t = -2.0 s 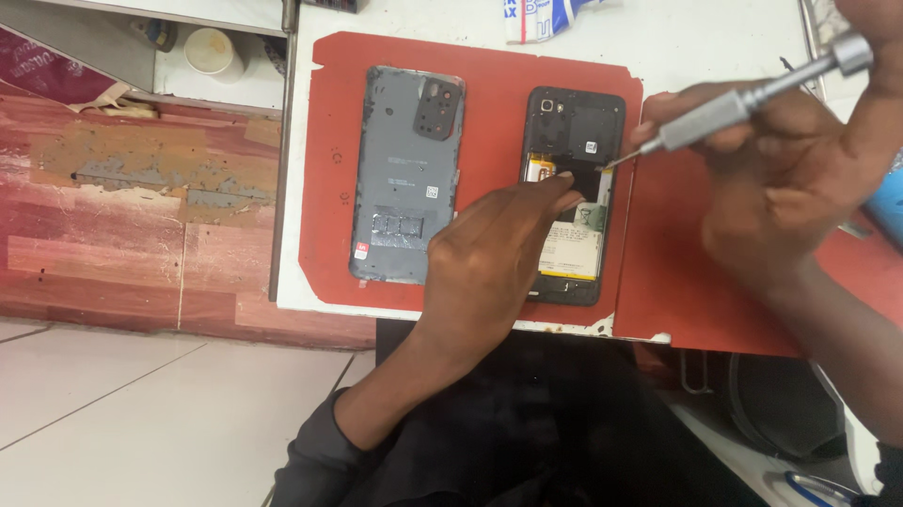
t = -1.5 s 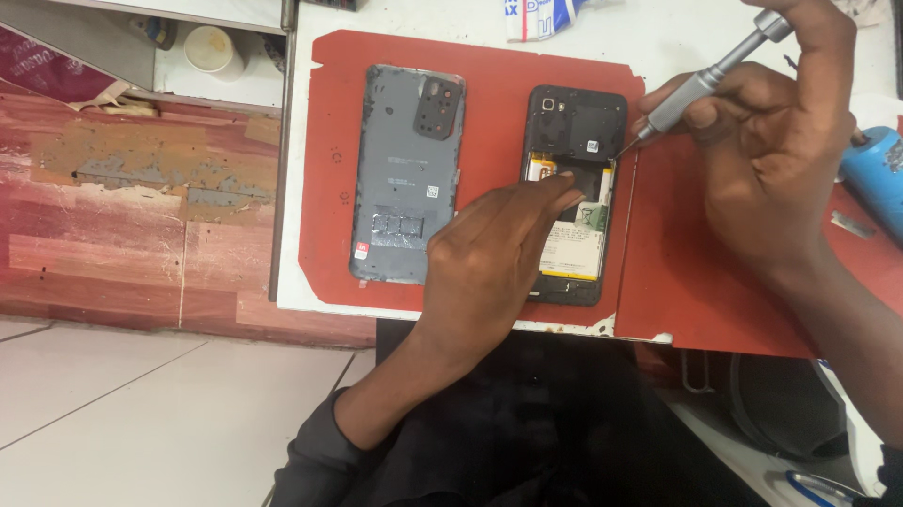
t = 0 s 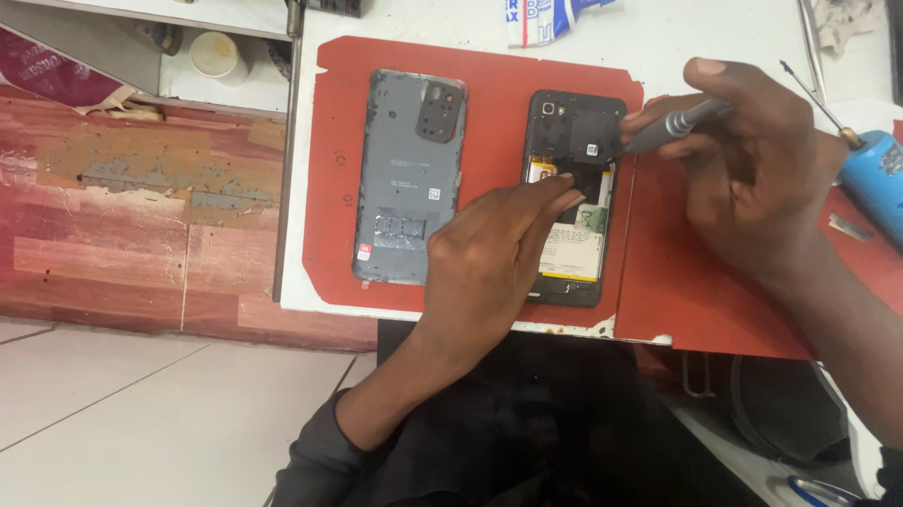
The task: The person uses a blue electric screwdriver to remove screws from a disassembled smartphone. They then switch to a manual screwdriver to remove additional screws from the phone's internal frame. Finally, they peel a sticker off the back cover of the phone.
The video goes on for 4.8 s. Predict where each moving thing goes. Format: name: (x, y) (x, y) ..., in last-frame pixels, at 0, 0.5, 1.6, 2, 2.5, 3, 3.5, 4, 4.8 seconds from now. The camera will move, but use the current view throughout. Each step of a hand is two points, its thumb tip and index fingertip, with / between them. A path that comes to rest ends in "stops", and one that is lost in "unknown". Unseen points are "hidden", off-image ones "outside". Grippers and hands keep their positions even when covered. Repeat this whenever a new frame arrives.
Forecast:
silver precision screwdriver: (674, 125) (662, 146) (677, 132) (665, 156) (678, 142) (735, 97) (750, 112) (740, 118) (706, 101)
left hand: (563, 205)/(560, 183) (566, 206)/(567, 177) (588, 195)/(578, 173) (597, 195)/(593, 171) (600, 185)/(598, 158) (593, 181)/(593, 149) (612, 186)/(621, 133) (605, 189)/(618, 125) (565, 174)/(578, 138)
right hand: (708, 119)/(701, 72) (701, 125)/(666, 103) (677, 133)/(692, 77) (676, 162)/(675, 121) (674, 150)/(698, 68) (711, 135)/outside (713, 148)/outside (704, 148)/outside (677, 131)/outside

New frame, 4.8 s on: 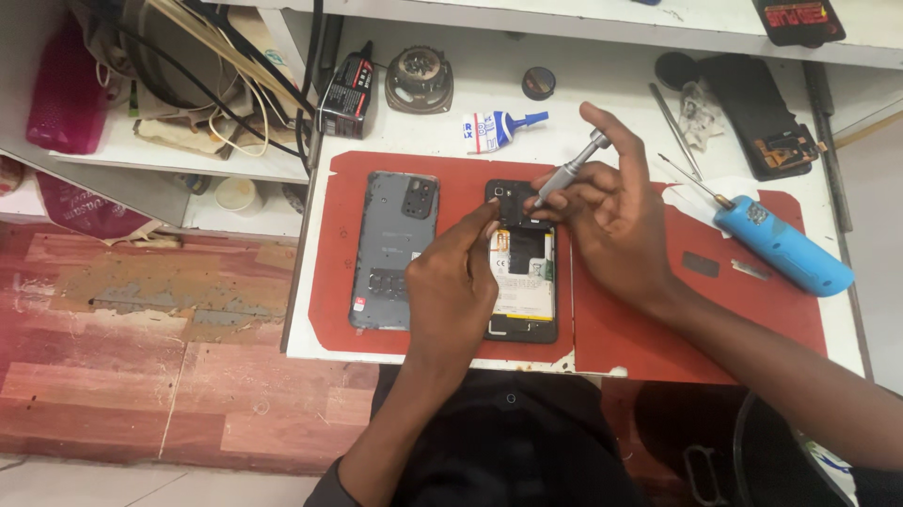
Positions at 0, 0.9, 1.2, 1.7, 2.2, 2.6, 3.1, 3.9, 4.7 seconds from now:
silver precision screwdriver: (569, 172) (559, 182) (547, 191) (536, 194) (548, 187) (543, 193) (552, 181) (563, 180) (568, 179)
right hand: (557, 193)/(590, 111) (556, 203)/(570, 132) (561, 204)/(546, 158) (548, 200)/(523, 162) (531, 213)/(544, 149) (528, 211)/(543, 150) (548, 199)/(584, 120) (559, 195)/(606, 124) (564, 196)/(611, 125)

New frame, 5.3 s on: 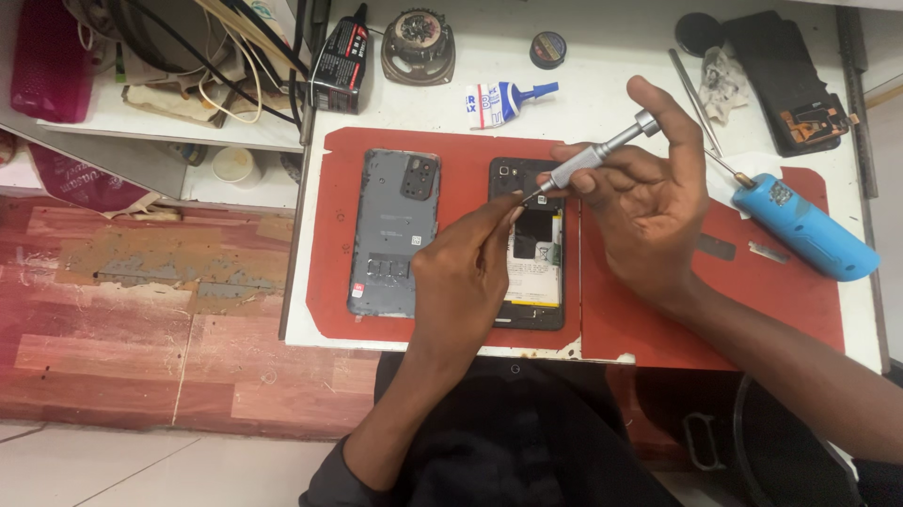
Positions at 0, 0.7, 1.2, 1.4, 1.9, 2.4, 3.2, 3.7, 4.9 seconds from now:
silver precision screwdriver: (590, 156) (592, 159) (592, 164) (591, 168) (607, 134) (547, 102) (543, 102) (541, 112) (536, 115)
left hand: (512, 217)/(515, 194) (514, 216)/(515, 196) (513, 217)/(517, 199) (513, 216)/(517, 198) (488, 208)/(488, 184) (494, 214)/(496, 193) (486, 221)/(495, 187) stops
right hand: (584, 176)/(641, 95) (584, 178)/(643, 96) (583, 184)/(646, 103) (582, 187)/(644, 106) (591, 148)/(668, 62) (531, 117)/(573, 38) (531, 113)/(563, 41) (532, 126)/(558, 56) (521, 127)/(542, 62)

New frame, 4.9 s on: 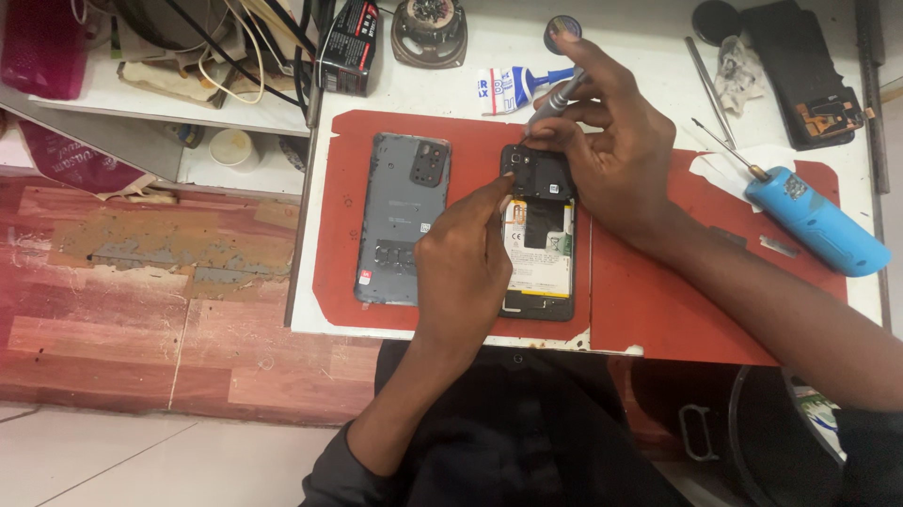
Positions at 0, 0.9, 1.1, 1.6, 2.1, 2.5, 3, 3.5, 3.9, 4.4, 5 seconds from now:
silver precision screwdriver: (556, 101) (526, 113) (532, 105) (537, 95) (529, 113) (542, 103) (553, 126) (551, 125) (551, 125) (567, 123) (599, 147)
left hand: (495, 210)/(506, 175) (497, 209)/(507, 178) (497, 209)/(507, 180) (495, 205)/(502, 179) (493, 203)/(494, 170) (490, 205)/(483, 157) (489, 212)/(478, 149) (495, 210)/(483, 152) (497, 204)/(491, 157) (498, 199)/(492, 158) (496, 194)/(499, 161)
right hand: (539, 114)/(567, 44) (564, 125)/(512, 76) (546, 117)/(522, 63) (526, 126)/(533, 45) (556, 123)/(524, 75) (538, 129)/(561, 50) (539, 151)/(584, 49) (538, 150)/(576, 50) (540, 150)/(581, 53) (560, 145)/(612, 44) (589, 174)/(671, 72)

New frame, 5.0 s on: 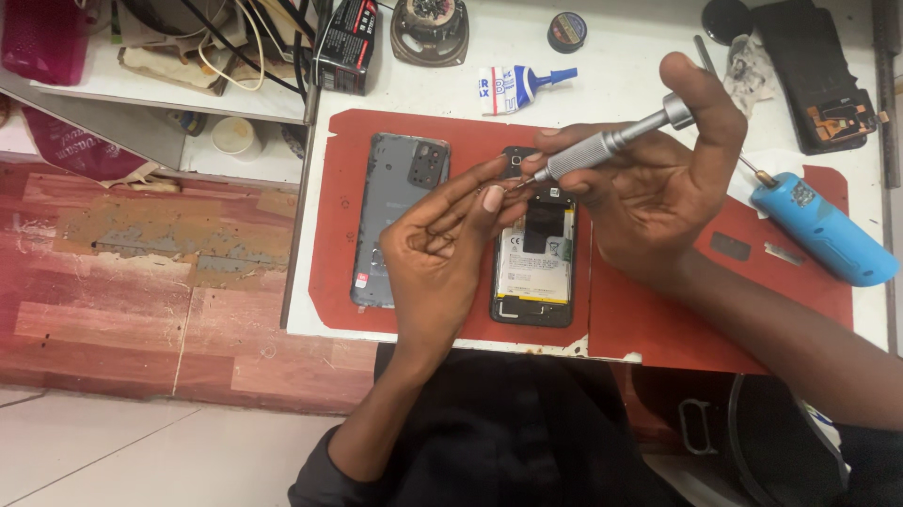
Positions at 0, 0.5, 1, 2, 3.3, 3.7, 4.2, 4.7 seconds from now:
silver precision screwdriver: (604, 145) (595, 160) (601, 166) (587, 96) (571, 114) (581, 102) (574, 110) (557, 141)
left hand: (496, 192)/(500, 156) (493, 192)/(500, 155) (494, 195)/(502, 163) (499, 210)/(504, 173) (513, 219)/(530, 157) (517, 212)/(530, 160) (512, 196)/(515, 160) (498, 185)/(500, 145)
right hand: (592, 172)/(684, 67) (566, 190)/(665, 93) (565, 187)/(676, 101) (577, 117)/(621, 27) (556, 130)/(591, 32) (564, 120)/(605, 23) (553, 133)/(593, 43) (570, 146)/(548, 109)

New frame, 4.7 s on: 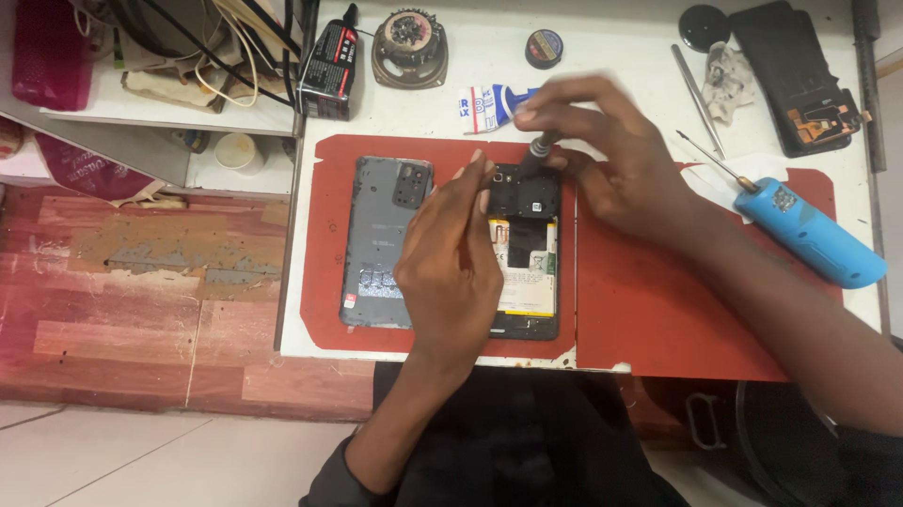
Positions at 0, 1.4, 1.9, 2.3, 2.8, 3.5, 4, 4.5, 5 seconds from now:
silver precision screwdriver: (538, 149) (544, 137) (549, 138) (543, 143) (528, 138) (517, 151) (494, 190) (490, 190) (499, 169)
left hand: (480, 197)/(478, 157) (481, 206)/(480, 166) (490, 208)/(483, 163) (491, 208)/(482, 169) (454, 199)/(445, 151) (462, 200)/(454, 160) (440, 229)/(428, 194) (448, 230)/(437, 195) (573, 353)/(611, 327)
right hand: (553, 152)/(525, 119) (537, 159)/(541, 90) (545, 160)/(584, 67) (541, 166)/(576, 72) (523, 158)/(549, 65) (514, 171)/(529, 83) (521, 194)/(486, 167) (509, 186)/(469, 158) (512, 172)/(493, 130)

